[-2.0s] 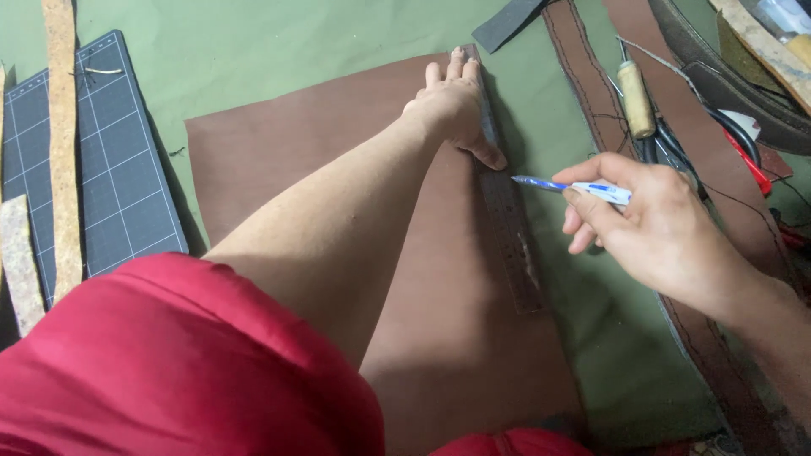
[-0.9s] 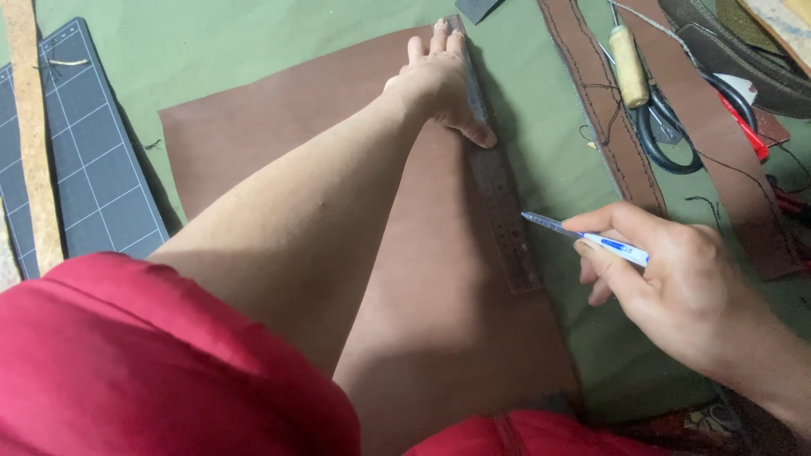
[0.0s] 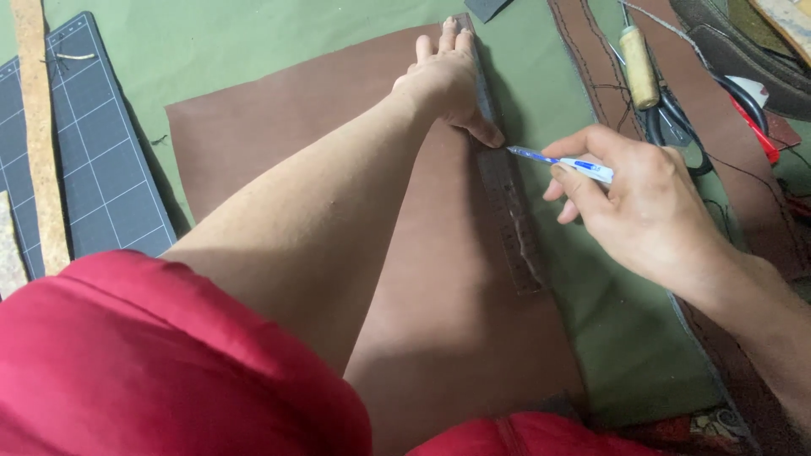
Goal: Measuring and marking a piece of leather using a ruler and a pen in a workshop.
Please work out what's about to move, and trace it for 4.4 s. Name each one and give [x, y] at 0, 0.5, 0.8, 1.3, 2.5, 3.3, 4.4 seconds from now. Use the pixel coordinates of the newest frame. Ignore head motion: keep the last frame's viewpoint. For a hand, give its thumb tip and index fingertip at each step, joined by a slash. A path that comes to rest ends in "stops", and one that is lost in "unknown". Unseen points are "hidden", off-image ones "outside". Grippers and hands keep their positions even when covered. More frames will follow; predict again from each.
blue and white pen: [560, 162] [583, 208] [655, 160] [536, 198] [641, 188] [627, 226] [572, 221]
left hand: [506, 153]/[460, 30] [505, 152]/[460, 28] [506, 150]/[461, 30] [504, 152]/[461, 26] [487, 218]/[496, 162] [520, 254]/[494, 165] [519, 252]/[492, 163]
right hand: [561, 171]/[547, 163] [586, 220]/[569, 212] [607, 210]/[595, 180] [530, 244]/[502, 225] [607, 200]/[588, 174] [634, 211]/[622, 212] [576, 230]/[565, 213]

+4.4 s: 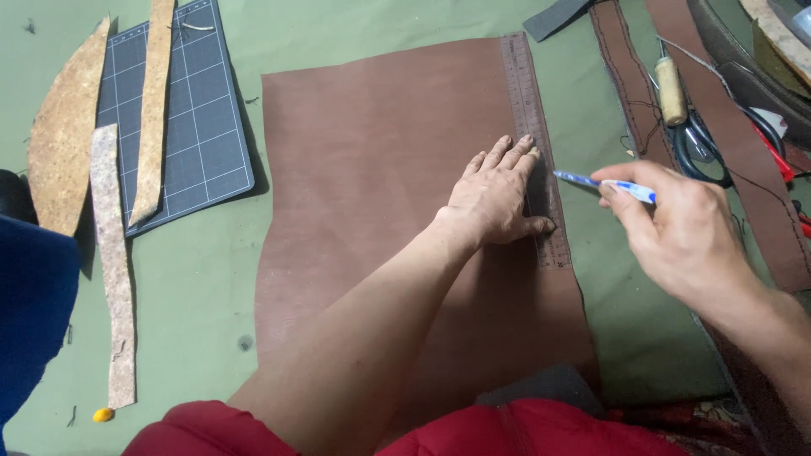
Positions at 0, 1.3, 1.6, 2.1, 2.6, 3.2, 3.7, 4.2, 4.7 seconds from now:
blue and white pen: [604, 185] [587, 130] [590, 148] [632, 290] [638, 231] [602, 79] [597, 46] [557, 7] [529, 11]
left hand: [550, 229]/[535, 150] [548, 227]/[535, 150] [549, 228]/[535, 149] [549, 229]/[536, 151] [549, 230]/[537, 151] [553, 235]/[535, 166] [542, 166]/[542, 131] [541, 187]/[530, 90] [542, 186]/[529, 92]
right hand: [607, 190]/[598, 181] [594, 133]/[585, 123] [598, 150]/[587, 140] [642, 310]/[627, 286] [650, 242]/[632, 225] [615, 75]/[595, 73] [608, 39]/[586, 47] outside/[555, 5] outside/[527, 16]

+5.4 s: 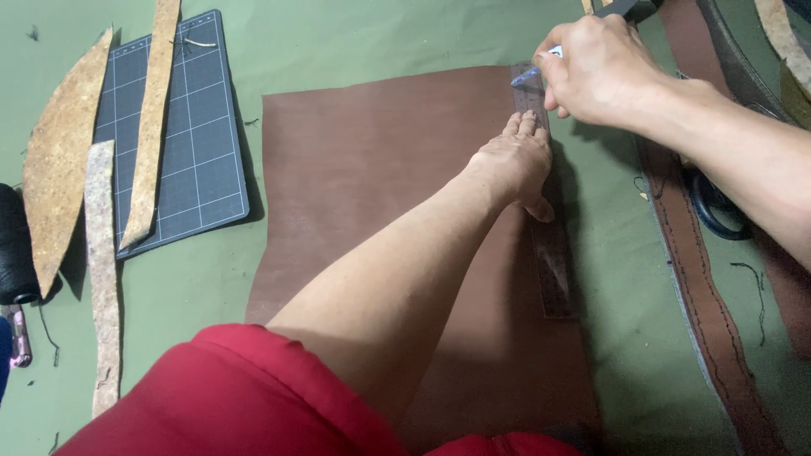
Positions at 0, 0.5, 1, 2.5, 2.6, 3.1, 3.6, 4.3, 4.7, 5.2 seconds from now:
blue and white pen: [537, 68] [530, 53] [536, 56] [545, 75] [546, 82] [559, 100] [564, 82] [540, 84] stops
left hand: [547, 229]/[539, 127] [548, 228]/[539, 125] [551, 230]/[540, 124] [552, 227]/[541, 124] [557, 227]/[543, 133] [558, 228]/[540, 141] [559, 224]/[546, 128] [554, 221]/[537, 145] [546, 214]/[546, 177] [548, 220]/[547, 182]
right hand: [543, 56]/[538, 72] [534, 41]/[533, 56] [544, 42]/[537, 62] [547, 62]/[546, 77] [545, 68]/[548, 85] [563, 82]/[563, 94] [580, 108]/[561, 71] [564, 114]/[536, 84] stops

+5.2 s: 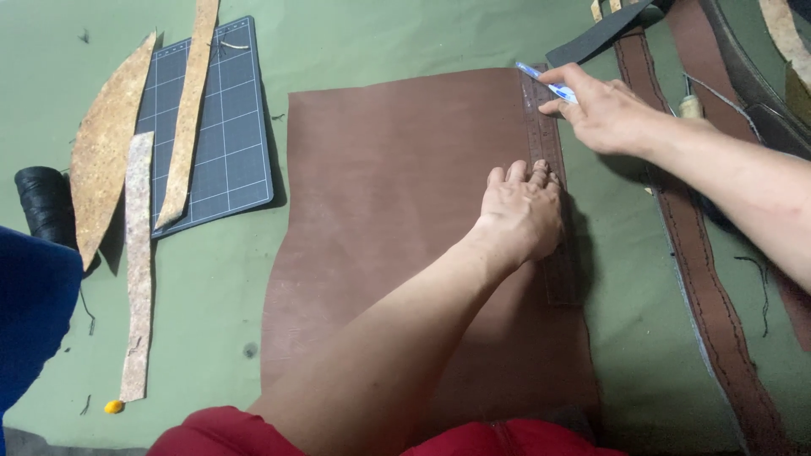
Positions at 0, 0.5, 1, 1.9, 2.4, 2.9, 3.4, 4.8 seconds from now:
blue and white pen: [545, 80] [544, 76] [544, 83] [554, 142] [548, 84] [543, 78] [553, 134] [536, 127]
left hand: [551, 210]/[551, 176] [547, 213]/[553, 181] [547, 216]/[553, 184] [547, 215]/[551, 188] [545, 211]/[551, 185] [545, 215]/[551, 188] [543, 213]/[550, 191] [550, 257]/[554, 240]
right hand: [565, 103]/[543, 78] [546, 65]/[542, 73] [546, 71]/[542, 79] [559, 131]/[549, 140] [556, 76]/[544, 87] [542, 67]/[540, 82] [549, 122]/[548, 141] [557, 146]/[542, 125]

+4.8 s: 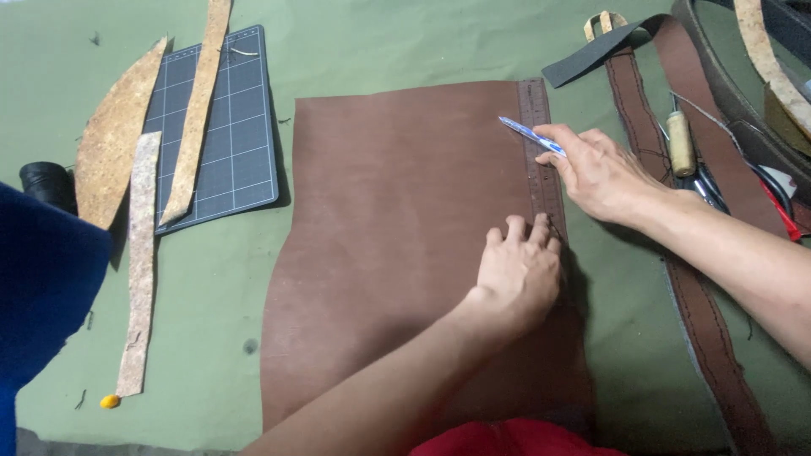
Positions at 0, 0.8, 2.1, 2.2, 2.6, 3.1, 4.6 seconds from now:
blue and white pen: [532, 136] [533, 140] [552, 173] [553, 183] [552, 155] [547, 170] [538, 178]
right hand: [552, 154]/[537, 134] [552, 157]/[538, 135] [560, 169]/[576, 182] [562, 180]/[579, 194] [561, 150]/[574, 181] [557, 162]/[564, 172] [561, 189]/[553, 180]

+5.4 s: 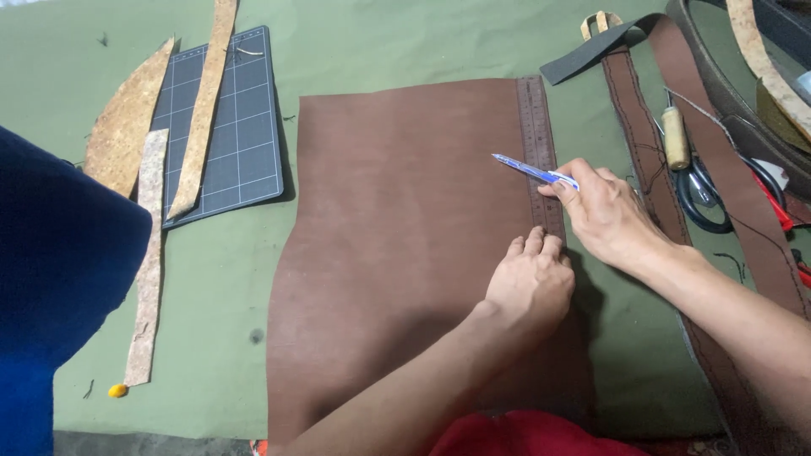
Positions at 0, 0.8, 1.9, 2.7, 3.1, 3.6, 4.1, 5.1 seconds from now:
blue and white pen: [536, 172] [535, 176] [560, 172] [561, 221] [555, 179] [559, 219] [544, 180] [555, 190]
left hand: [560, 278]/[558, 262] [562, 276]/[558, 263] [564, 289]/[566, 269] [565, 289]/[564, 270] [561, 289]/[563, 266] [563, 288]/[562, 267] [562, 284]/[562, 269] [561, 295]/[562, 255]
right hand: [557, 181]/[554, 184] [552, 192]/[550, 181] [570, 167]/[559, 172] [573, 225]/[557, 220] [567, 176]/[557, 177] [571, 221]/[560, 219] [560, 203]/[540, 174] [576, 223]/[556, 191]

